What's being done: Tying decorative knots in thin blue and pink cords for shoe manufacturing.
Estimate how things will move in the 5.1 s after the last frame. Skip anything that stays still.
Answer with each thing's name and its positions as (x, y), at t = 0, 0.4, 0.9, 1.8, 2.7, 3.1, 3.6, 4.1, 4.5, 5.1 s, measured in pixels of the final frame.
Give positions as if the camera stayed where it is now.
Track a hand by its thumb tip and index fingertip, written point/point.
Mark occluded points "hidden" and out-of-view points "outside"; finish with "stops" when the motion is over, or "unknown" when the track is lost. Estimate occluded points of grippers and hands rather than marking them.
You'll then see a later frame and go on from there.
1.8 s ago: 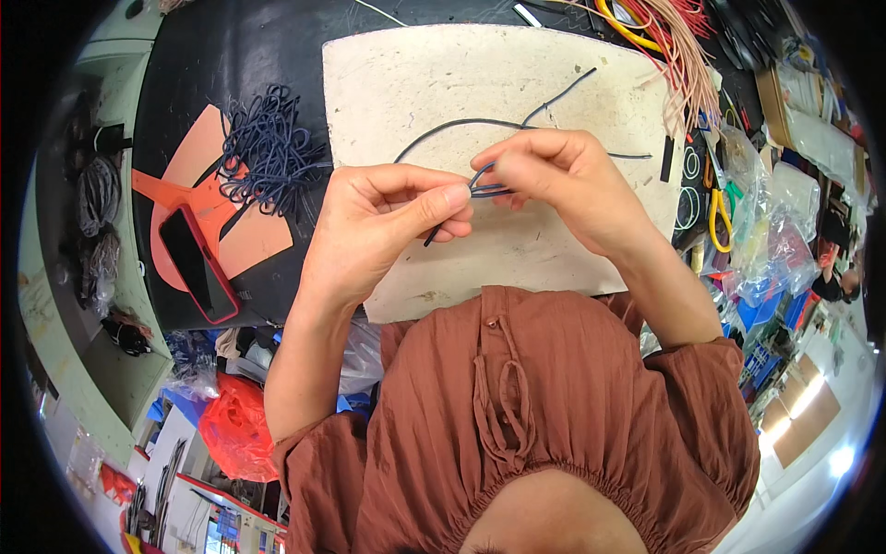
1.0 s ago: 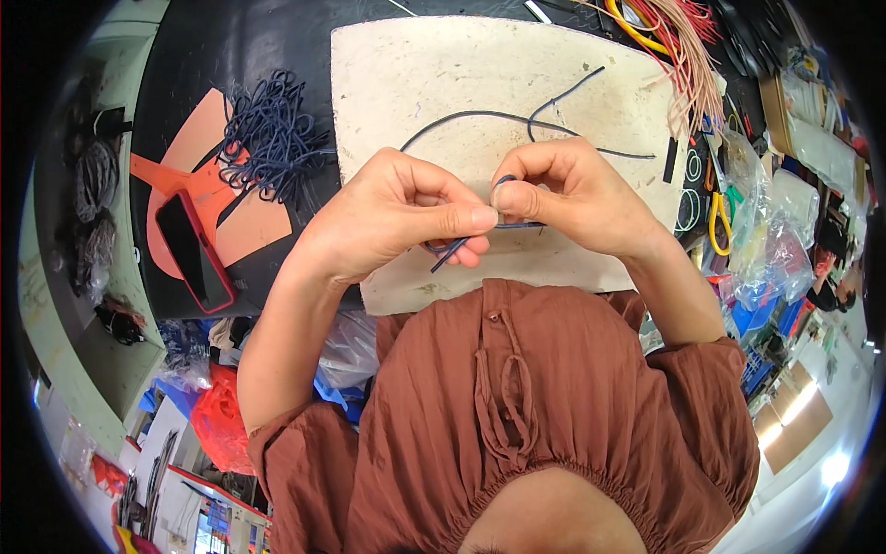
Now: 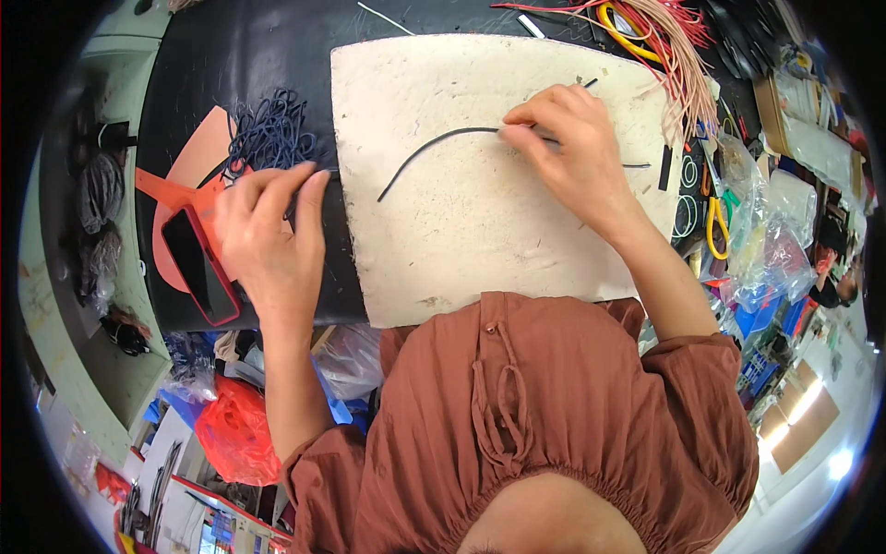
navy blue cord: (487, 130) hidden hidden (509, 127) (506, 202) (472, 155) (486, 186) (487, 200) (476, 154) (492, 189)
left hand: (334, 182)/(324, 169) (393, 164)/(394, 160) (439, 92)/(431, 65) (475, 150)/(473, 122) (487, 206)/(487, 202) (446, 163)/(460, 146) (477, 192)/(484, 181) (469, 197)/(460, 174) (441, 159)/(444, 150) (466, 191)/(472, 176)
right hand: (508, 142)/(512, 128) (469, 155)/(473, 142) (515, 113)/(499, 104) (527, 138)/(526, 131) (515, 86)/(496, 61) (502, 128)/(505, 115) (492, 173)/(492, 161) (497, 188)/(484, 185) (513, 168)/(502, 167) (508, 166)/(494, 141)

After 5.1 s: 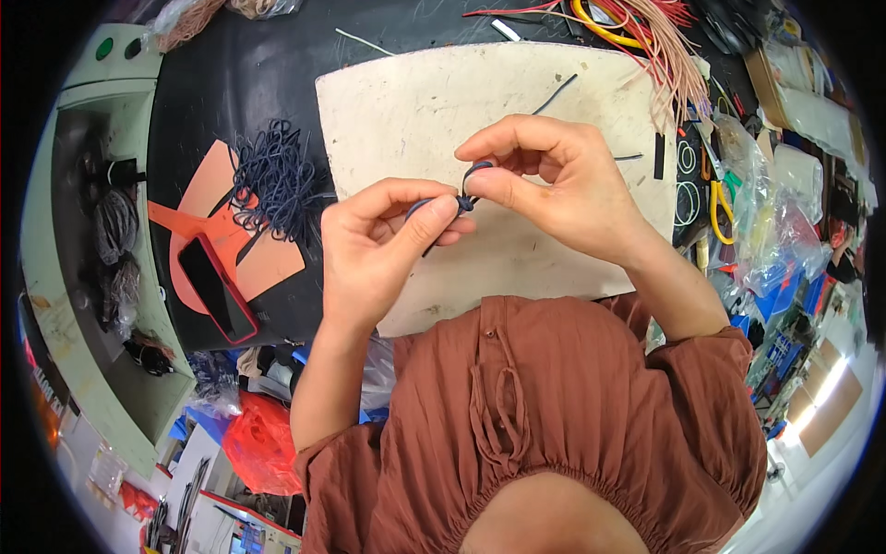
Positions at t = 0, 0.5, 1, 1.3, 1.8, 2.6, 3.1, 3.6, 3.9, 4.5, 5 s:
navy blue cord: (465, 202) (457, 205) (455, 201) (446, 193) (441, 190) (433, 192) (450, 185) (456, 208) (457, 212) (480, 237) (458, 205)
left hand: (445, 206)/(450, 191) (440, 196)/(449, 189) (440, 199)/(441, 188) (432, 193)/(434, 182) (423, 192)/(430, 178) (383, 174)/(407, 183) (408, 170)/(426, 150) (443, 213)/(443, 180) (429, 198)/(442, 195) (465, 228)/(471, 227) (401, 181)/(436, 181)
right hand: (480, 178)/(466, 156) (479, 183)/(463, 159) (481, 183)/(477, 174) (472, 186)/(472, 176) (468, 200)/(472, 190) (468, 210)/(479, 202) (475, 176)/(469, 163) (465, 189)/(465, 206) (470, 182)/(465, 196) (472, 199)/(472, 226) (478, 171)/(465, 176)

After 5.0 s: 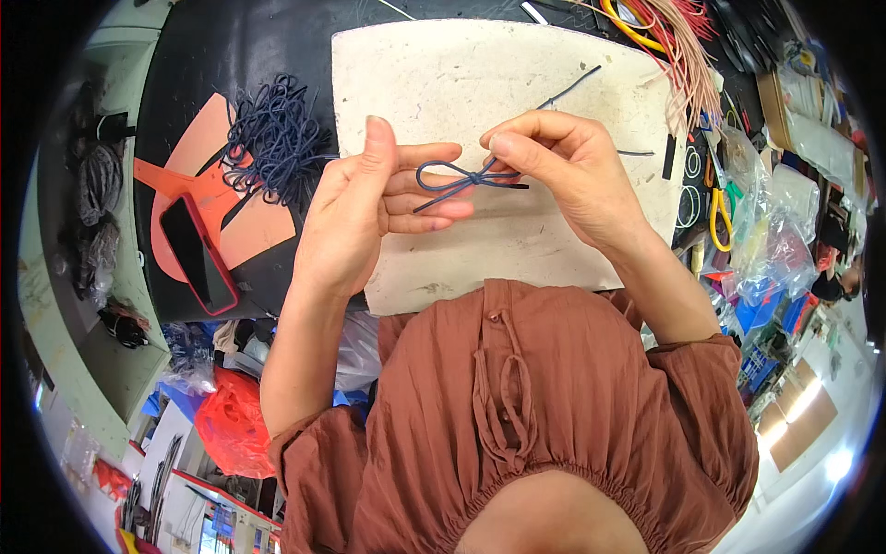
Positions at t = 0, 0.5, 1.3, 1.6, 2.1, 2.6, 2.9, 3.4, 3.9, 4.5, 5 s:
navy blue cord: (476, 177) (297, 186) hidden hidden hidden hidden hidden hidden hidden hidden hidden
navy blue cord: (544, 105) (533, 130) (546, 180) (527, 151) (509, 139) (527, 130) (510, 141) (498, 160) (464, 149) (485, 165) (476, 152)
left hand: (420, 145)/(454, 150) (327, 153)/(320, 139) (490, 168)/(502, 145) (478, 136)/(480, 120) (480, 150)/(482, 119) (478, 153)/(475, 127) (486, 165)/(482, 137) (483, 169)/(483, 158) (445, 157)/(455, 146) (472, 169)/(476, 158) (464, 170)/(450, 158)
right hand: (504, 143)/(485, 148) (542, 134)/(562, 134) (558, 178)/(554, 181) (545, 136)/(529, 123) (519, 151)/(509, 154) (525, 144)/(521, 137) (526, 135)/(533, 136) (525, 115)/(513, 72) (505, 103)/(495, 87) (493, 147)/(479, 141) (505, 161)/(495, 157)

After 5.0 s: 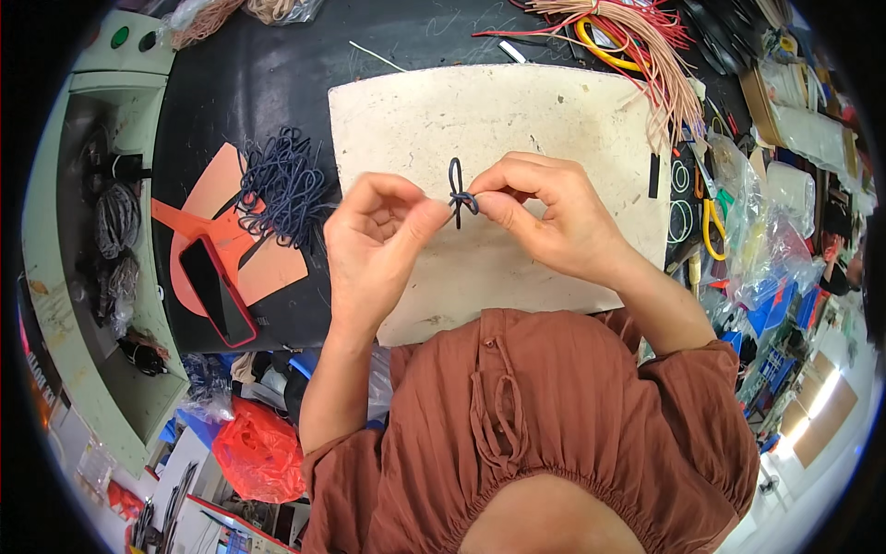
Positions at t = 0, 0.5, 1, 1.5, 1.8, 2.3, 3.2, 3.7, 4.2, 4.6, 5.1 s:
navy blue cord: (460, 198) (445, 198) (455, 216) (461, 206) (459, 208) (458, 213) (450, 209) (440, 211) (457, 207) (464, 215) (484, 258)
left hand: (451, 214)/(439, 203) (430, 206)/(427, 191) (438, 210)/(445, 199) (442, 200)/(446, 184) (446, 204)/(449, 186) (445, 209)/(447, 194) (414, 192)/(434, 190) (390, 192)/(414, 195) (396, 190)/(425, 190) (455, 220)/(463, 208) (473, 264)/(476, 253)
right hand: (487, 203)/(479, 200) (488, 187)/(482, 181) (479, 191)/(471, 176) (477, 187)/(470, 172) (476, 197)/(469, 180) (486, 200)/(475, 193) (471, 224)/(472, 218) (468, 225)/(475, 223) (480, 186)/(475, 191) (475, 206)/(468, 203) (478, 234)/(486, 246)

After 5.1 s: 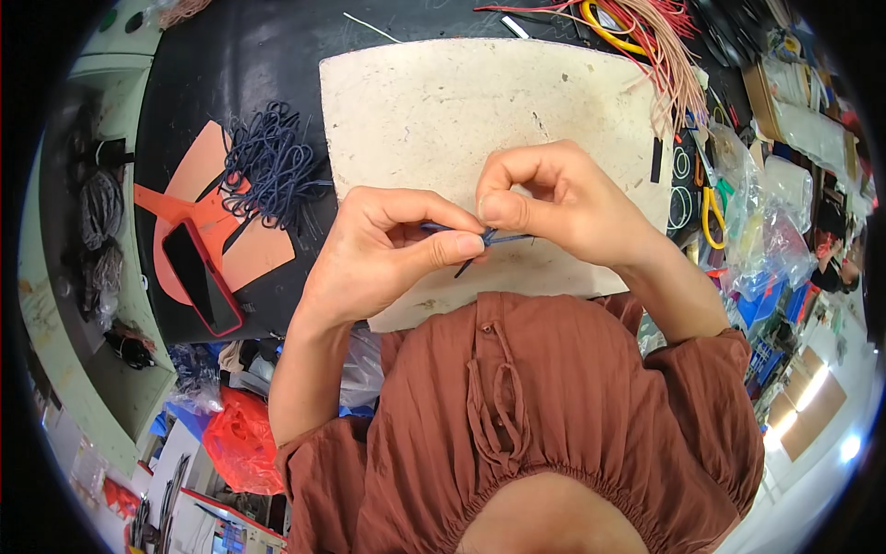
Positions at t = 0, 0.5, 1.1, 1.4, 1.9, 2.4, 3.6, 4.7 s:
navy blue cord: (487, 238) (472, 195) (472, 197) (472, 202) (458, 183) (469, 189) (430, 212) hidden
clear plastic bag: hidden hidden hidden hidden hidden hidden (738, 289) (819, 346)
left hand: (475, 244)/(477, 233) (459, 207)/(463, 197) (463, 223)/(468, 192) (459, 231)/(468, 209) (427, 189)/(449, 200) (451, 200)/(454, 182) (475, 184)/(456, 149) (760, 294)/(818, 258)
right hand: (483, 212)/(490, 225) (493, 168)/(490, 187) (477, 202)/(473, 198) (475, 203)/(471, 205) (516, 135)/(484, 158) (488, 172)/(477, 177) (735, 292)/(734, 298) (830, 344)/(819, 318)

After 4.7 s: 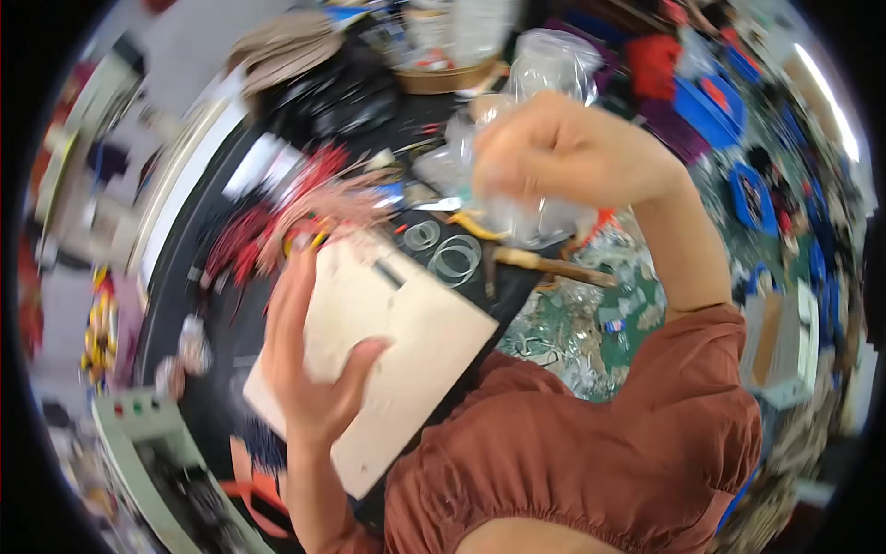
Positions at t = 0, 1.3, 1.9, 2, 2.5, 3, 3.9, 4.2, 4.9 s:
pile of navy cord bows: (250, 455) (250, 455) (250, 455) (250, 455) (250, 455) (250, 455) (230, 459) (210, 457) (133, 439)
clear plastic bag: (526, 194) (156, 442) (207, 467) (196, 471) (208, 469) (202, 502) (198, 488) (204, 437) (127, 424)
left hand: (367, 332)/(313, 272) (185, 459)/(182, 447) (207, 475)/(184, 466) (205, 484)/(180, 485) (225, 507)/(209, 490) (214, 515)/(191, 520) (221, 485)/(189, 478) (247, 465)/(213, 444) (121, 495)/(105, 470)
right hand: (495, 183)/(480, 192) (191, 456)/(185, 445) (201, 455)/(196, 454) (198, 460)/(194, 464) (196, 396)/(177, 412) (214, 450)/(194, 452) (237, 471)/(227, 466) (183, 429)/(184, 419) (79, 406)/(83, 405)

